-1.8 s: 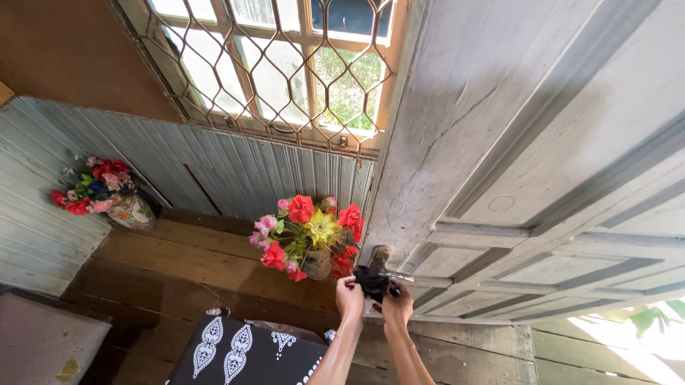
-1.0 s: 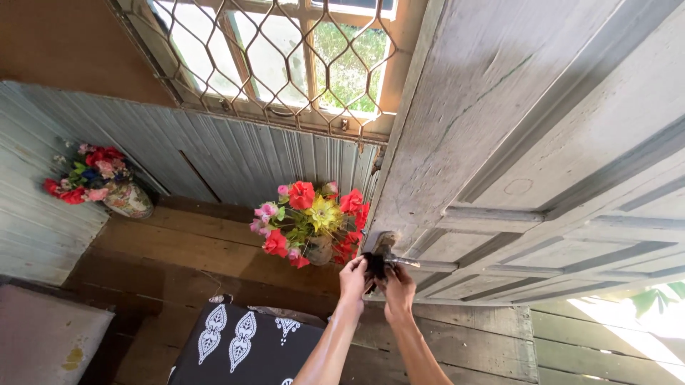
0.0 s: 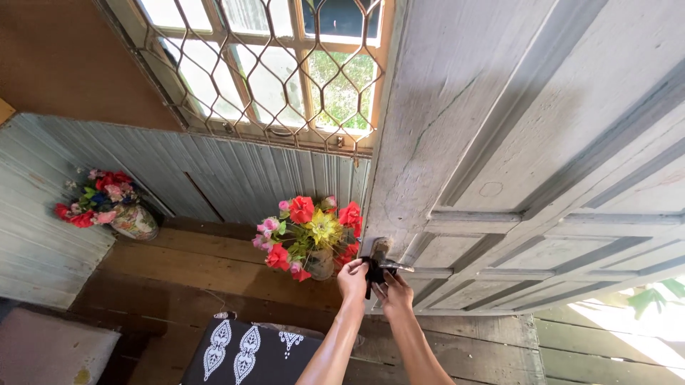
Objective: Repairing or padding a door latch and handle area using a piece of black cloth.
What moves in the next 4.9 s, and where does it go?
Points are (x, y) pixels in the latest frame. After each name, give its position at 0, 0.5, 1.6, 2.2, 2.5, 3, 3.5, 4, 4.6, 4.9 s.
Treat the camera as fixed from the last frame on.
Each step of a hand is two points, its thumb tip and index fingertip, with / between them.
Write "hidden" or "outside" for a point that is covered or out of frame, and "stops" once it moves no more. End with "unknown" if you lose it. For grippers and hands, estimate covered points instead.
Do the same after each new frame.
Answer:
black cloth: (375, 273) (368, 259) (383, 251) (381, 258) (397, 279) (379, 261) (439, 302) (496, 313) (513, 348) (514, 353)
left hand: (366, 262)/(362, 260) (358, 248)/(354, 245) (369, 251)/(368, 240) (371, 265)/(366, 254) (380, 290)/(379, 283) (370, 269)/(369, 260) (433, 306)/(425, 300) (459, 320)/(453, 317) (508, 370)/(487, 361) (472, 358)/(464, 362)
right hand: (386, 273)/(387, 268) (373, 272)/(371, 266) (391, 263)/(394, 248) (382, 266)/(392, 257) (408, 292)/(412, 277) (385, 275)/(388, 255) (453, 309)/(451, 290) (523, 310)/(517, 298) (522, 315)/(514, 296) (535, 322)/(522, 314)

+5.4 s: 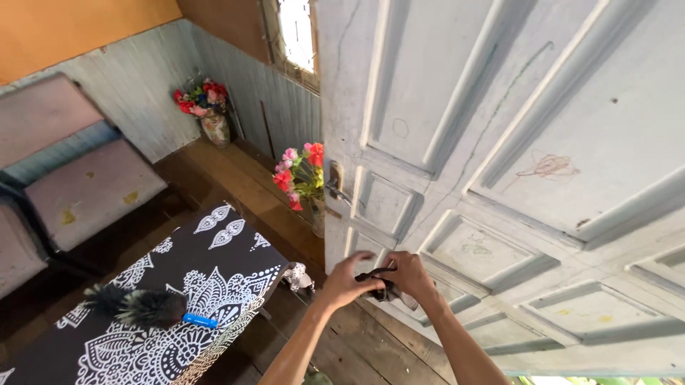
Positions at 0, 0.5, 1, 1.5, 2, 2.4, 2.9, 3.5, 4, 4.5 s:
black cloth: (382, 286) (355, 291) (352, 258) (352, 293) (334, 269) (317, 273) (336, 273) (325, 234) (315, 167) (327, 172)
left hand: (383, 288)/(372, 255) (329, 268)/(333, 255) (309, 235)/(313, 236) (320, 285)/(302, 269) (289, 269)/(291, 260) (318, 274)/(332, 267) (303, 249)/(311, 263) (293, 213)/(277, 202) (300, 163)/(310, 159) (316, 175)/(325, 167)
right hand: (379, 274)/(385, 271) (383, 278)/(387, 276) (385, 239)/(382, 236) (384, 290)/(383, 284) (401, 253)/(403, 257) (339, 290)/(337, 259) (356, 276)/(360, 270) (363, 232)/(370, 226) (319, 175)/(329, 165) (326, 180)/(332, 170)

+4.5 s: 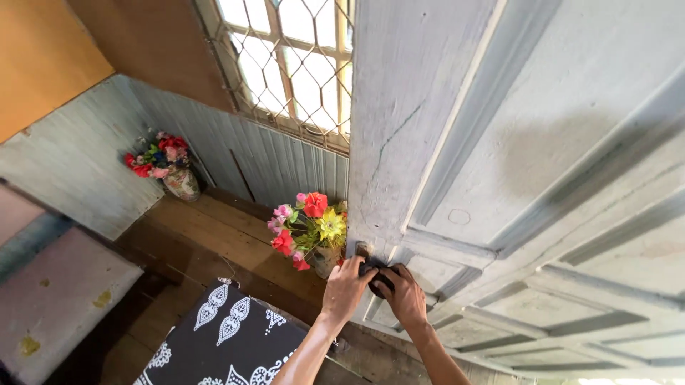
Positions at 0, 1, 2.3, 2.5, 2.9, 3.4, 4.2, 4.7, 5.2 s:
black cloth: (377, 274) (380, 285) (391, 295) (379, 287) (392, 297) (391, 294) (368, 281) (366, 278) (377, 286)
left hand: (365, 281)/(374, 270) (374, 287)/(365, 280) (382, 294)/(386, 289) (373, 288)/(375, 282) (384, 289)/(385, 289) (381, 285)/(386, 289) (355, 277)/(360, 279) (354, 268)/(357, 268) (368, 288)/(367, 285)
right hand: (379, 284)/(381, 269) (390, 291)/(388, 278) (396, 290)/(393, 281) (388, 284)/(384, 277) (399, 290)/(396, 281) (398, 286)/(394, 277) (377, 287)/(373, 272) (383, 288)/(368, 268) (393, 284)/(389, 272)

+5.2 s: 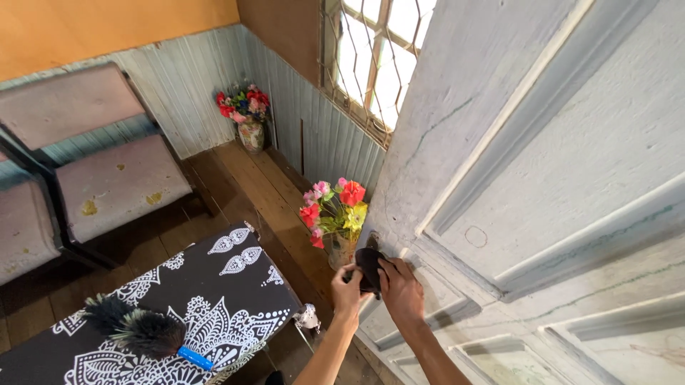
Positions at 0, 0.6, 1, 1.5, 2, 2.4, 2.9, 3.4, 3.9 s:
black cloth: (367, 269) (376, 270) (373, 240) (354, 222) (340, 216) (343, 217) (320, 236) (291, 272) (280, 281)
gray paneled wooden door: (551, 253) (551, 253) (551, 253) (551, 253) (551, 253) (527, 280) (506, 293) (471, 318) (457, 337)
left hand: (360, 269)/(360, 267) (372, 286)/(379, 273) (368, 247)/(373, 234) (348, 223)/(353, 215) (328, 209)/(337, 202) (333, 217)/(346, 198) (311, 238)/(322, 216) (277, 282)/(290, 253) (277, 280)/(285, 257)
right hand: (381, 271)/(382, 259) (388, 293)/(388, 283) (385, 267)/(385, 253) (366, 250)/(366, 235) (352, 240)/(355, 231) (338, 237)/(345, 229) (318, 260)/(328, 250) (301, 295)/(307, 284) (282, 312)/(290, 296)

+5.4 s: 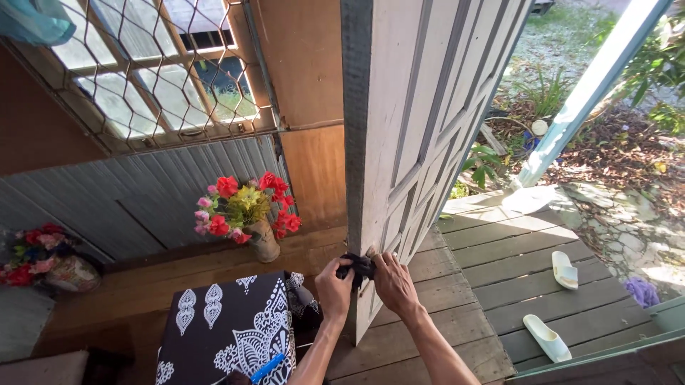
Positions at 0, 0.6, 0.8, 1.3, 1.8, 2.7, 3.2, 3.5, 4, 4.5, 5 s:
black cloth: (356, 267) (445, 309) (449, 302) (447, 270) (488, 276) (510, 258) (519, 252) (511, 268) (521, 265) (533, 274) (515, 273)
gray paneled wooden door: (428, 150) (510, 163) (503, 161) (487, 137) (498, 131) (500, 133) (500, 128) (511, 122) stops
left hand: (352, 270)/(348, 262) (431, 308)/(430, 298) (432, 298)/(435, 290) (420, 254)/(427, 246) (476, 257)/(488, 254) (496, 247)/(512, 242) (509, 242)/(519, 237) (495, 260)/(504, 260) (500, 255)/(522, 256) (542, 277)/(537, 296) (524, 265)/(520, 262)
right hand: (375, 271)/(375, 262) (479, 313)/(478, 298) (480, 303)/(483, 294) (475, 297)/(486, 293) (477, 303)/(486, 293) (497, 277)/(517, 267) (506, 264)/(531, 260) (508, 280)/(521, 284) (499, 280)/(515, 283) (527, 263)/(545, 256) (519, 283)/(528, 289)

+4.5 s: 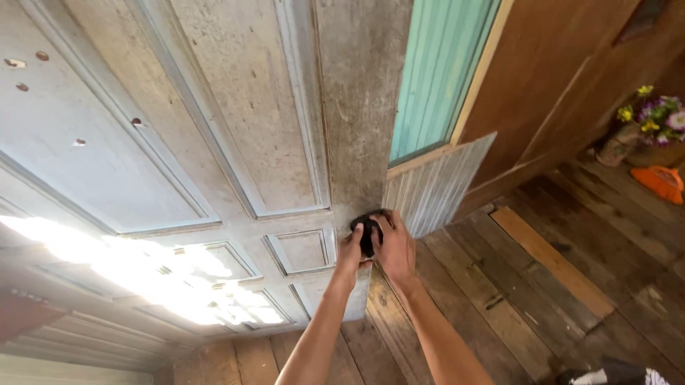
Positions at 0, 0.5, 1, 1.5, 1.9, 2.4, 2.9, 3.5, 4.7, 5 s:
black cloth: (368, 230) (366, 244) (364, 218) (359, 220) (365, 218) (360, 221) (364, 225) (350, 240) (357, 246) (372, 229)
left hand: (360, 226)/(367, 235) (364, 234)/(352, 238) (365, 234)/(357, 221) (355, 237)/(346, 226) (363, 233)/(356, 215) (361, 235)/(352, 221) (359, 237)/(351, 225) (346, 261)/(343, 259) (350, 254)/(345, 257) (365, 236)/(362, 220)
right hand: (376, 229)/(373, 215) (377, 242)/(379, 237) (384, 234)/(377, 214) (382, 232)/(373, 215) (380, 237)/(378, 225) (377, 232)/(372, 216) (377, 235)/(379, 220) (365, 246)/(363, 231) (380, 251)/(384, 242) (389, 230)/(395, 219)

